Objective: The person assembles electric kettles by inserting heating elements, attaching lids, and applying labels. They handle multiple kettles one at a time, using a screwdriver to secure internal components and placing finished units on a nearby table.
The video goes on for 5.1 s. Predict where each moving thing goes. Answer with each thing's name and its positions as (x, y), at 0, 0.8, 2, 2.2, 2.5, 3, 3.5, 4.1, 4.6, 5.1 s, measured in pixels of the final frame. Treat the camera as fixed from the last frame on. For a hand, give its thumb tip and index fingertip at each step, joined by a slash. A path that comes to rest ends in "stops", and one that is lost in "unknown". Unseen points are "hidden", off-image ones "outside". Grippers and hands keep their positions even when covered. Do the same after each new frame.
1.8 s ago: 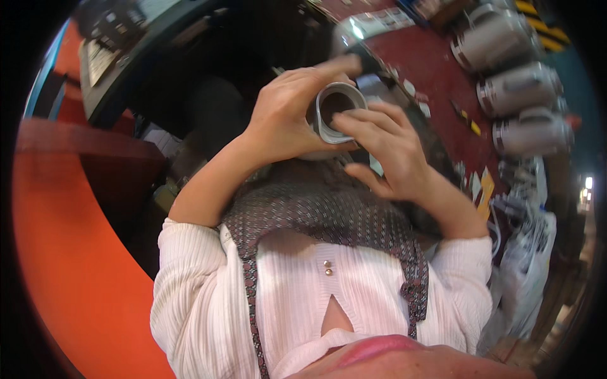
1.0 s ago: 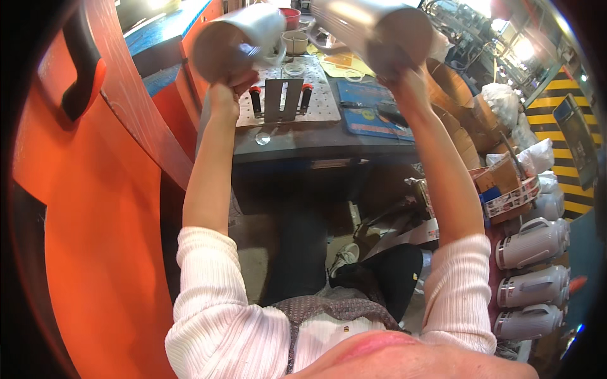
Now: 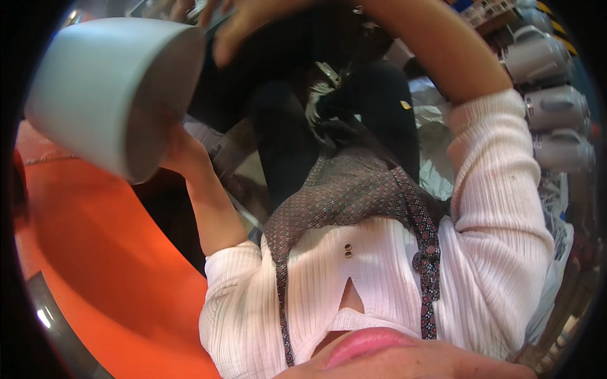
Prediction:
grey plastic kettle shell: (114, 95) (385, 102) (412, 68) (416, 61) (370, 71) (464, 88) (546, 279) (414, 88) (448, 164) (451, 110)
chrome-banded base cap: hidden hidden (522, 90) (496, 75) (448, 88) (529, 117) hidden hidden hidden hidden
grey U-shaped carry handle: hidden (531, 253) (531, 253) (531, 253) (531, 253) (531, 253) (531, 253) (515, 241) (451, 150) (481, 98)
left hand: (162, 116)/(138, 111) outside (239, 81)/(258, 73) (237, 74)/(253, 67) (233, 67)/(251, 54) (250, 63)/(271, 55) (477, 270)/(489, 230) (321, 53)/(315, 33) (365, 110)/(338, 103) (387, 141)/(360, 130)
right hand: (195, 42)/(156, 15) (489, 279)/(489, 282) (443, 115)/(496, 82) (448, 88)/(478, 60) (503, 89)/(476, 58) (488, 117)/(502, 95) (348, 91)/(343, 88) (516, 256)/(518, 263) (447, 168)/(440, 175) (455, 68)/(433, 85)

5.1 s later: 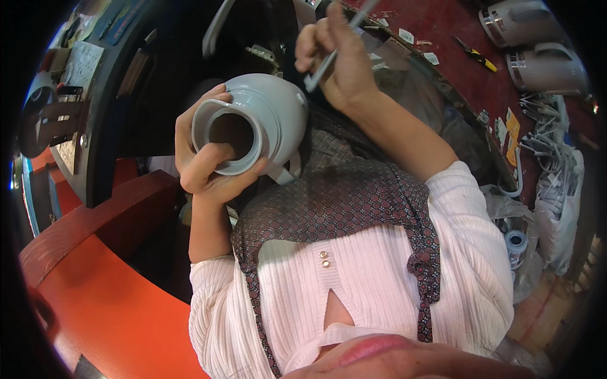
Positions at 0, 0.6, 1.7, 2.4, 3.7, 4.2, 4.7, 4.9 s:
grey plastic kettle shell: (254, 123) (154, 111) (394, 35) (496, 8) (519, 4) stops
grey plastic kettle shell: hidden hidden hidden hidden (206, 71) (257, 60) (257, 66) (251, 76)
grey U-shaped carry handle: (337, 47) (193, 48) (516, 177) hidden hidden hidden hidden hidden
printed sticker label: hidden hidden hidden hidden hidden hidden (322, 5) (280, 11)
grey plastic sprue stick: hidden hidden hidden hidden (242, 177) (280, 155) (276, 165) (274, 179)
left hand: (270, 151)/(231, 156) (178, 96)/(162, 89) (251, 54)/(238, 19) (256, 241)/(245, 240) outside outside/(230, 4) outside (208, 10)/outside
right hand: (348, 3)/(324, 40) (250, 51)/(249, 59) (440, 33)/(425, 33) (479, 21)/(492, 13) outside outside (322, 8)/outside (303, 4)/outside

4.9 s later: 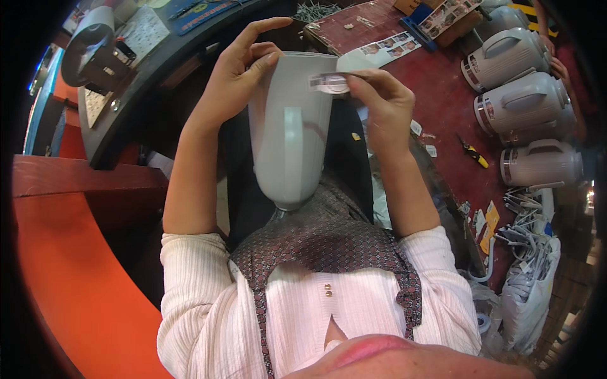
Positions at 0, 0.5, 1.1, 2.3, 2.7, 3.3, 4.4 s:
grey plastic kettle shell: (290, 128) (285, 139) (288, 136) (326, 145) (301, 124) (315, 201) (335, 74)
yellow-handled cutter: (474, 153) (474, 153) (474, 153) (474, 153) (464, 145) (386, 177) (443, 169)
printed sticker label: (330, 83) (289, 81) (296, 79) hidden hidden hidden hidden
grey plastic sprue stick: (280, 217) (275, 225) (278, 223) (273, 155) (292, 113) (368, 196) hidden
left hand: (279, 58)/(288, 21) (274, 63)/(275, 14) (276, 75)/(275, 17) (309, 234)/(285, 87) (303, 148)/(287, 100) (324, 225)/(399, 124) (358, 61)/(340, 46)
right hand: (349, 84)/(349, 75) (310, 80)/(310, 71) (314, 81)/(319, 74) (387, 118)/(371, 122) (461, 153)/(462, 144) (399, 177)/(395, 165) (451, 163)/(436, 171)

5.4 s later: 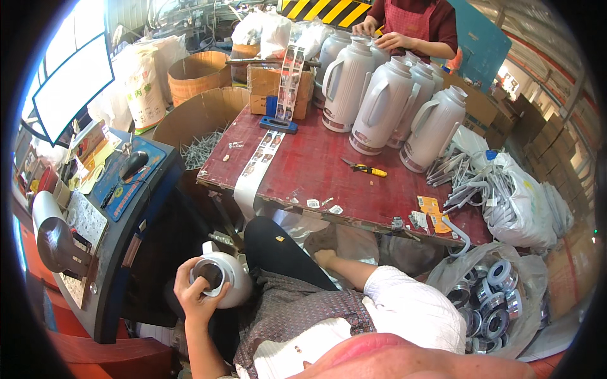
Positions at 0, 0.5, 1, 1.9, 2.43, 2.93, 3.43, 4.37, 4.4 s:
grey plastic kettle shell: (223, 279) (237, 282) (241, 294) (285, 301) (283, 286) (266, 284) (251, 295) (256, 283) (258, 284)
left hand: (226, 284)/(206, 289) (238, 286)/(218, 287) (251, 306)/(227, 295) (298, 302)/(260, 250) (300, 293)/(288, 287) (301, 291)/(292, 285) (264, 302)/(240, 294) (273, 298)/(255, 294) (276, 300)/(258, 296)
right hand: (315, 263)/(318, 261) (335, 242)/(339, 238) (318, 255)/(319, 257) (298, 295)/(294, 291) (307, 287)/(300, 288) (312, 283)/(302, 285) (279, 295)/(266, 296) (278, 301)/(272, 293) (280, 300)/(273, 294)

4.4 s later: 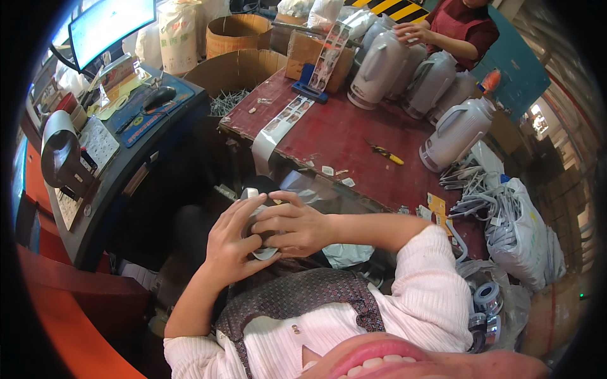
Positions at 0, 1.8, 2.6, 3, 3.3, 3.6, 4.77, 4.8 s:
grey plastic kettle shell: (60, 150) (28, 228) (147, 214) (234, 214) (239, 211) (248, 202) (215, 187) (213, 186)
grey plastic kettle shell: (258, 230) (66, 144) (60, 147) stops
left hand: (272, 251)/(255, 242) (52, 245)/(44, 246) (101, 266)/(91, 225) (163, 177)/(178, 173) (172, 171)/(183, 170) (184, 159)/(195, 161) (144, 190)/(159, 181) (142, 192)/(157, 183)
right hand: (275, 253)/(271, 244) (85, 140)/(78, 112) (213, 191)/(191, 168) (429, 191)/(434, 178) (461, 302)/(462, 311) (456, 295)/(448, 305) (310, 261)/(301, 230) (304, 259)/(294, 231)

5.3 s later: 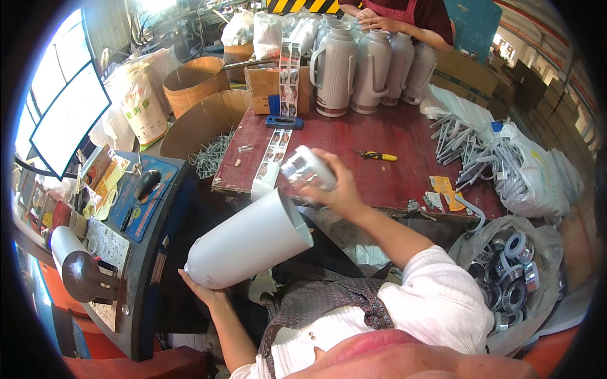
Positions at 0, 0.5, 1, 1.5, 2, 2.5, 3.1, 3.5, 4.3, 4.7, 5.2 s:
grey plastic kettle shell: (249, 241) (240, 224) (234, 242) (253, 260) (235, 258) (242, 289) (254, 288) (263, 283) (280, 274) (271, 274) (314, 189)
chrome-banded base cap: (308, 171) (302, 175) (312, 210) (329, 252) hidden hidden hidden hidden hidden hidden hidden
grey U-shaped carry handle: (475, 210) (475, 210) (475, 210) (475, 210) (468, 203) (311, 247) (253, 220) (212, 225) (206, 243) (211, 227) (296, 193)
left hand: (178, 271)/(193, 254) (165, 270)/(174, 251) (134, 273)/(144, 248) (164, 252)/(167, 227) (211, 252)/(203, 255) (229, 269)/(212, 289) (269, 292)/(249, 306) (296, 300)/(264, 299) (226, 262)/(224, 250) (232, 251)/(208, 239) (266, 251)/(251, 229)
right hand: (306, 192)/(314, 158) (295, 194)/(303, 157) (316, 207)/(309, 184) (397, 218)/(397, 217) (475, 214)/(483, 203) (321, 241)/(308, 224) (271, 192)/(274, 197) (238, 233)/(240, 235) (259, 259)/(244, 245) (264, 237)/(256, 249) (366, 159)/(361, 174)

